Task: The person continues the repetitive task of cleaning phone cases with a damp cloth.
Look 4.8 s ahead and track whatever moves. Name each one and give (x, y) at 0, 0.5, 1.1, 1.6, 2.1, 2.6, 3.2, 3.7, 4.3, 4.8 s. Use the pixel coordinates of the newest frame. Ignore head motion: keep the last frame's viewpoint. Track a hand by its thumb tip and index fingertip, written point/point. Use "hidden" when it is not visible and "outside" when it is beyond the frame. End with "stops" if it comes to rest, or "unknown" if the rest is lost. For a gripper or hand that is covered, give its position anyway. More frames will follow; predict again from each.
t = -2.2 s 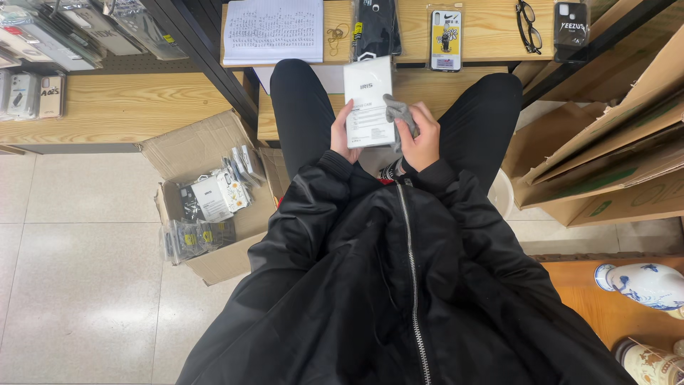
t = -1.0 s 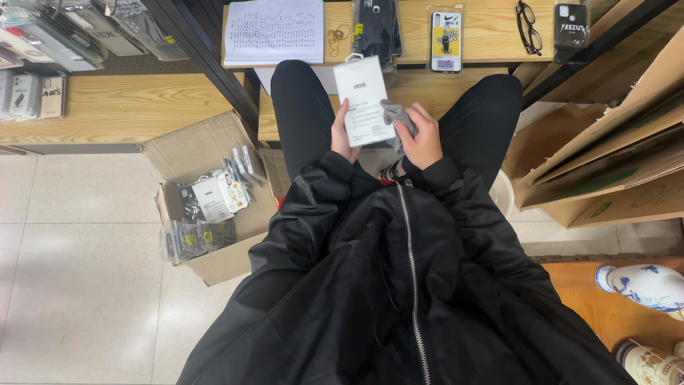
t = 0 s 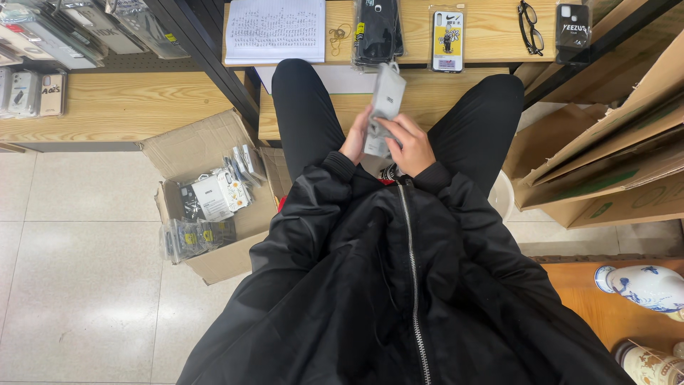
white IRIS phone case package: (385, 109) (391, 116) (377, 108) (386, 108) (402, 122) (390, 114) (382, 110) (372, 98) (368, 96) (455, 35)
gray cleaning cloth: (379, 130) (402, 113) (378, 132) (382, 127) (425, 107) (422, 104) (414, 107) (424, 123) (408, 137) (454, 103)
left hand: (369, 106)/(385, 104) (390, 113)/(396, 103) (363, 102)/(378, 97) (375, 104)/(389, 101) (401, 132)/(406, 110) (380, 111)/(387, 108) (359, 101)/(375, 100) (350, 93)/(366, 94) (347, 93)/(360, 90) (340, 98)/(364, 87)
right hand: (387, 134)/(376, 120) (405, 117)/(400, 99) (386, 134)/(374, 121) (393, 130)/(379, 115) (430, 105)/(428, 90) (424, 106)/(423, 98) (414, 111)/(412, 104) (441, 109)/(438, 105) (391, 122)/(392, 121) (465, 67)/(463, 78)

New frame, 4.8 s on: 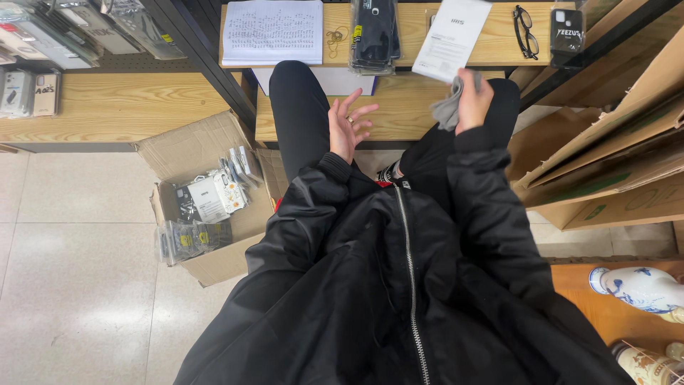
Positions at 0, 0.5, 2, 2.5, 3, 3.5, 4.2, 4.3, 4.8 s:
gray cleaning cloth: (451, 106) (464, 78) (395, 81) (390, 148) (406, 136) (406, 131) stops
plain black phone case in plastic sleeve: (373, 32) (373, 32) (375, 18) (343, 98) (357, 97) (361, 98) stops
left hand: (338, 100)/(362, 89) (340, 101)/(364, 92) (344, 103)/(371, 100) (349, 103)/(364, 96) (365, 101)/(368, 100) (372, 100)/(376, 107) (370, 102)/(375, 107) (368, 107)/(372, 111) (370, 112)/(374, 119)
right hand: (461, 70)/(460, 80) (477, 42)/(481, 54) (396, 39)/(393, 37) (373, 115)/(372, 116) (387, 119)/(393, 114) (386, 120)/(390, 111) (385, 121)/(388, 110) (376, 129)/(380, 113) (385, 122)/(382, 121)

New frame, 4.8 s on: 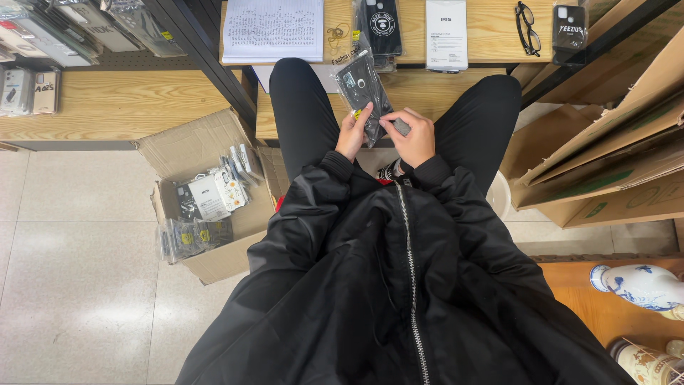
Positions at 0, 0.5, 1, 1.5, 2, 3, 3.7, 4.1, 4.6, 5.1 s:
gray cleaning cloth: (401, 126) (398, 127) (413, 119) (414, 118) (407, 124) (408, 123) (409, 124) (412, 130) (416, 102) (376, 122)
left hand: (369, 109)/(373, 116) (371, 106)/(373, 102) (375, 110)/(371, 102) (382, 113)/(368, 102) (387, 118)/(366, 101) (384, 114)/(365, 103) (377, 111)/(357, 99) (361, 106)/(359, 101) (353, 98)/(370, 101) (340, 103)/(346, 101)
right hand: (384, 119)/(381, 118) (383, 121)/(383, 120) (397, 107)/(396, 107) (398, 107)/(397, 107) (390, 109)/(391, 111) (393, 109)/(393, 115) (394, 109)/(394, 116) (409, 101)/(410, 103) (416, 100)/(434, 90) (377, 131)/(373, 126)

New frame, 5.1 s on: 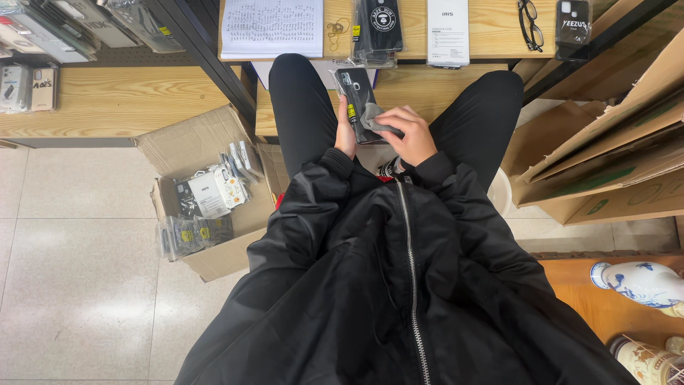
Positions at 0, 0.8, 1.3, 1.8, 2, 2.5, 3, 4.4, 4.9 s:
gray cleaning cloth: (377, 119) (402, 108) (380, 118) (407, 104) (383, 115) (406, 103) (389, 114) (387, 111) (372, 120)
plain black phone case in plastic sleeve: (359, 102) (384, 111) (368, 103) (387, 114) (374, 106) (389, 118) (383, 112) (378, 106) (370, 105)
left hand: (341, 99)/(347, 97) (368, 99)/(374, 105) (355, 96)/(378, 99) (374, 102)/(396, 121) (362, 94)/(386, 104) (380, 108)/(396, 122) (374, 106)/(389, 110) (371, 107)/(379, 89) (350, 101)/(380, 112)
right hand: (379, 128)/(374, 123) (396, 111)/(398, 104) (383, 128)/(380, 121) (402, 107)/(404, 102) (383, 124)/(380, 118) (403, 105)/(403, 99) (390, 116)/(387, 109) (387, 118)/(382, 110) (376, 130)/(369, 125)

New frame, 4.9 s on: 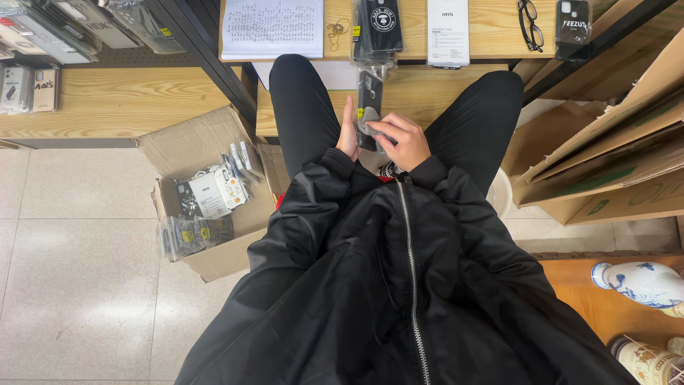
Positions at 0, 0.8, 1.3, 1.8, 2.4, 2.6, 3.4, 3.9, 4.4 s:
gray cleaning cloth: (371, 121) (414, 99) (391, 111) (415, 101) (391, 111) (397, 108) (411, 100) (413, 104) (380, 118)
plain black phone case in plastic sleeve: (370, 106) (391, 119) (368, 100) (387, 116) (368, 100) (376, 102) (391, 123) (392, 122) (380, 112)
left hand: (349, 102)/(379, 112) (387, 115)/(388, 112) (351, 101)/(347, 95) (379, 110)/(380, 102) (352, 101)/(352, 96) (363, 98)/(364, 92) (401, 122)/(399, 112) (378, 106)/(393, 114) (372, 107)/(380, 104)
right hand: (376, 130)/(369, 125) (410, 101)/(411, 95) (390, 116)/(386, 107) (414, 99)/(415, 92) (388, 118)/(387, 111) (392, 111)/(394, 106) (407, 101)/(410, 95) (412, 99)/(413, 94) (380, 124)/(375, 117)

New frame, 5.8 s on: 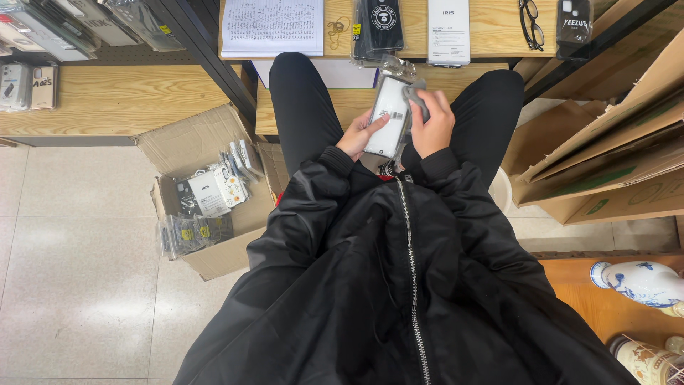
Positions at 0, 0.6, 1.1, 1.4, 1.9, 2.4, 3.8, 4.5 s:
gray cleaning cloth: (415, 98) (388, 114) (412, 103) (418, 103) (409, 101) (409, 101) (376, 126) (413, 101)
plain black phone case in plastic sleeve: (390, 114) (369, 100) (386, 114) (391, 119) (394, 124) (392, 121) (379, 110) (392, 126)
left hand: (392, 115)/(392, 106) (367, 99)/(363, 90) (391, 114)/(387, 106) (397, 123)/(394, 109) (399, 132)/(398, 123) (402, 140)/(398, 107) (351, 98)/(383, 100) (384, 105)/(387, 112)
right hand: (414, 101)/(415, 92) (387, 120)/(385, 113) (410, 105)/(410, 97) (415, 102)/(417, 95) (406, 103)/(407, 98) (405, 103)/(406, 98) (377, 126)/(373, 120) (408, 100)/(411, 95)

